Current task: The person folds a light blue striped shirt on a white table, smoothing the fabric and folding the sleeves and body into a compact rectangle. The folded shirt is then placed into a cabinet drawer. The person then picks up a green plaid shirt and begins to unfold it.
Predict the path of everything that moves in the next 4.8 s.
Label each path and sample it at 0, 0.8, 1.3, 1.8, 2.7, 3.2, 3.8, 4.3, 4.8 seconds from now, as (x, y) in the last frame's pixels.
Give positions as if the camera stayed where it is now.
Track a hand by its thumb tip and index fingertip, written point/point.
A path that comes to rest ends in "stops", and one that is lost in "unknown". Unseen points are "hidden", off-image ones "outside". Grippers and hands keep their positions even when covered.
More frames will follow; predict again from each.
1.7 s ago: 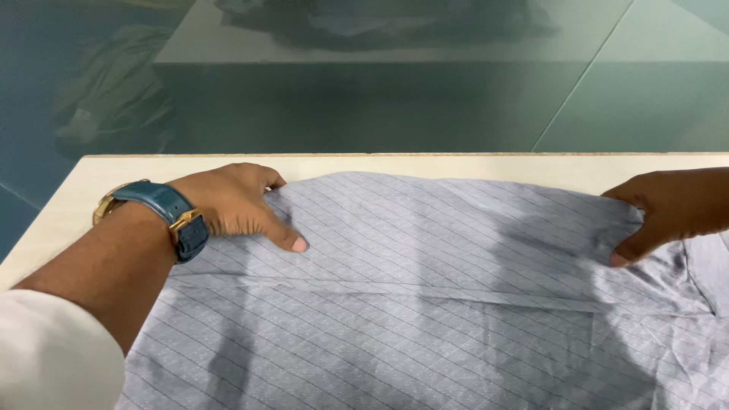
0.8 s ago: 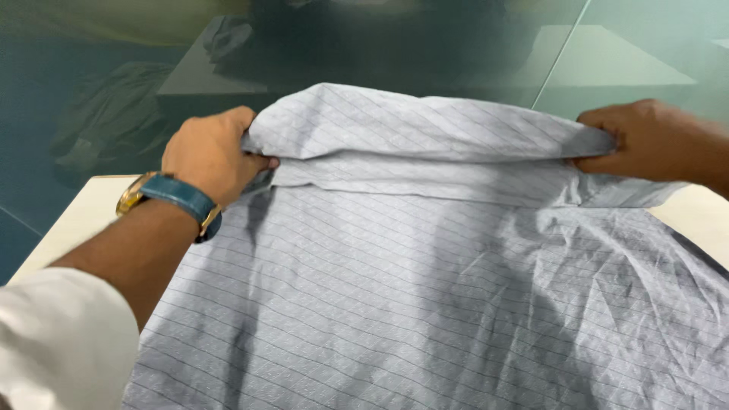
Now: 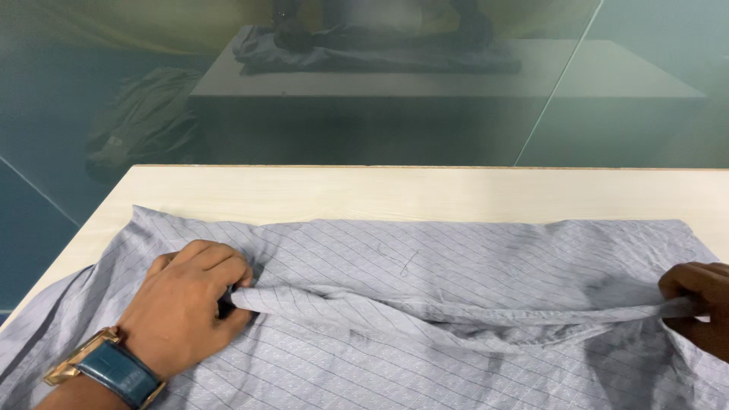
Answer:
left hand: (241, 316)/(239, 290) (277, 354)/(297, 325) (302, 369)/(325, 335) (244, 248)/(205, 232) (167, 207)/(182, 215) (290, 257)/(205, 217) (312, 294)/(316, 271) (312, 352)/(315, 325) (346, 333)/(316, 340)
right hand: (660, 317)/(670, 301) (668, 351)/(672, 326) (660, 351)/(674, 328) (672, 288)/(696, 287) (671, 265)/(695, 270) (592, 289)/(609, 281) (632, 315)/(635, 302) (671, 345)/(657, 312) (666, 303)/(682, 281)

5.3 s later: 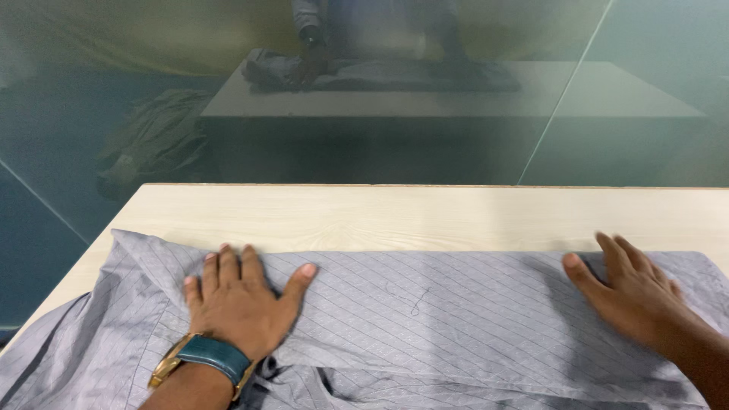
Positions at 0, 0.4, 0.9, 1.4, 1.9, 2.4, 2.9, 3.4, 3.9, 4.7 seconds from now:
loose dark thread: (417, 303) (417, 303) (417, 303) (417, 303) (417, 303) (417, 303) (417, 303) (417, 303) (404, 310) (440, 319)
left hand: (307, 266)/(244, 250) (270, 262)/(207, 247) (293, 239)/(223, 218) (565, 305)/(608, 207) outside (368, 287)/(287, 250) (354, 276)/(298, 239) (351, 296)/(321, 252) (342, 310)/(320, 269) (345, 311)/(323, 270)
right hand: (572, 267)/(607, 241) (644, 254)/(684, 278) (557, 220)/(586, 223) (420, 160)/(414, 178) (419, 151)/(419, 167) (474, 239)/(505, 224) (495, 299)/(520, 238) (437, 296)/(436, 276) (408, 287)/(419, 293) (423, 279)/(438, 294)

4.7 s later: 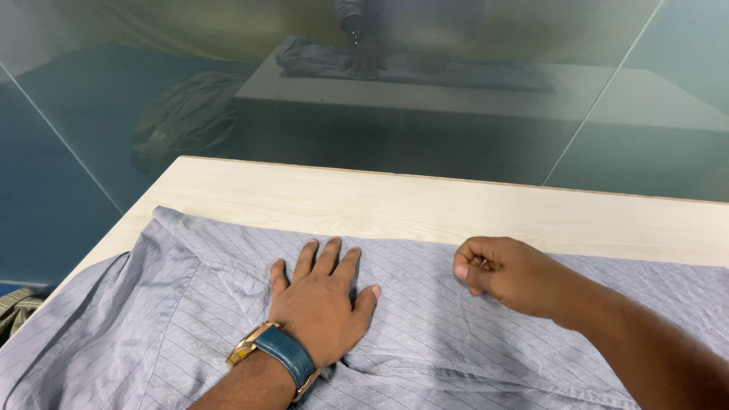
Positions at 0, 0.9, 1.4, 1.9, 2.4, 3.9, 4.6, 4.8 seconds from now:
light blue striped shirt: (393, 342) (393, 342) (393, 342) (393, 342) (393, 342) (387, 389) (390, 400) (383, 394)
loose dark thread: (465, 310) (474, 210) stops
left hand: (372, 292)/(351, 252) (375, 279)/(329, 239) (325, 253)/(264, 227) (255, 244)/(191, 227) (285, 264)/(240, 237) outside (92, 407)/(142, 371) (94, 402)/(138, 368)
right hand: (450, 270)/(464, 287) (504, 293)/(518, 253) (530, 291)/(550, 252) (647, 296)/(675, 268) (599, 292)/(627, 265) outside outside outside

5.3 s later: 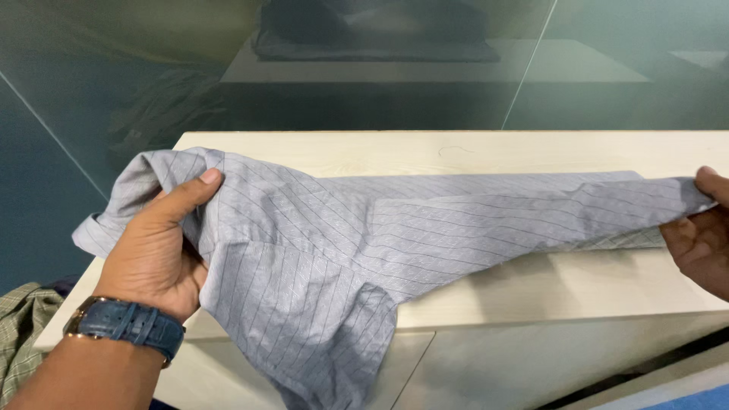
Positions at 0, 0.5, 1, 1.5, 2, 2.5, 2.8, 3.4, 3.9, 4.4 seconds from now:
light blue striped shirt: (393, 233) (394, 238) (390, 231) (411, 207) (387, 229) (403, 225) (403, 224) (393, 234) (402, 215) (394, 205)
left hand: (210, 176)/(228, 172) (275, 195)/(262, 215) (297, 224)/(304, 239) (335, 187)/(343, 196) (327, 162)/(350, 168) (318, 169)/(324, 168) (306, 166)/(307, 170) (265, 174)/(257, 185) (309, 165)/(283, 179) (367, 207)/(362, 219)
right hand: (697, 177)/(672, 190) (551, 205)/(557, 208) (504, 209)/(518, 211) (355, 281)/(383, 259) (396, 202)/(396, 224) (462, 272)/(464, 256) (523, 265)/(523, 247) (536, 245)/(534, 256) (344, 269)/(381, 257) (351, 263)/(389, 262)

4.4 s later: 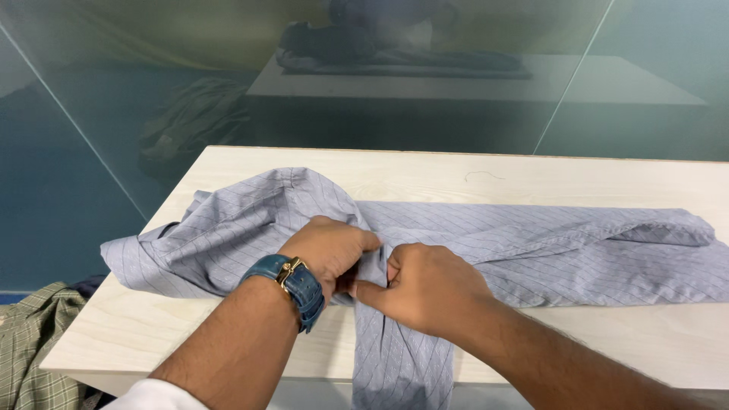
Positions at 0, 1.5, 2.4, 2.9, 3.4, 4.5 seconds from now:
light blue striped shirt: (410, 233) (432, 254) (443, 260) (442, 260) (435, 259) (415, 268)
left hand: (379, 236)/(374, 247) (338, 179)/(338, 174) (330, 178)/(288, 184) (393, 270)/(375, 216) (385, 286)/(351, 268) (253, 198)/(221, 189)
right hand: (359, 298)/(401, 298) (699, 248)/(658, 240) (707, 237)/(690, 225) (706, 195)/(693, 185) (710, 206)/(702, 197) (658, 211)/(664, 186)

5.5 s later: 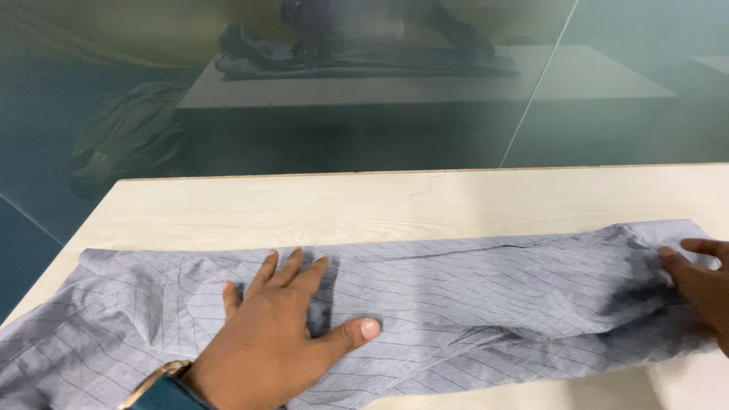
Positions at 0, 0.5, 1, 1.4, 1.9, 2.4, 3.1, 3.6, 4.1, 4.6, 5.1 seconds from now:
light blue striped shirt: (393, 313) (389, 312) (391, 305) (393, 308) (363, 324) stops
left hand: (370, 333)/(316, 271) (376, 389)/(328, 284) (395, 318)/(334, 280) (401, 331)/(344, 278) (405, 314)/(345, 272) (393, 307)/(321, 267) (401, 281)/(331, 241) (244, 282)/(171, 270) (344, 283)/(265, 249) (343, 295)/(272, 258) (331, 274)/(266, 241)
right hand: (664, 252)/(680, 253) (701, 241)/(712, 237) (689, 274)/(703, 262) (633, 297)/(621, 270) (619, 262)/(629, 261) (562, 281)/(590, 245) (475, 254)/(507, 205) (489, 288)/(520, 251) (567, 262)/(598, 231) (564, 274)/(598, 241) (524, 244)/(552, 212)

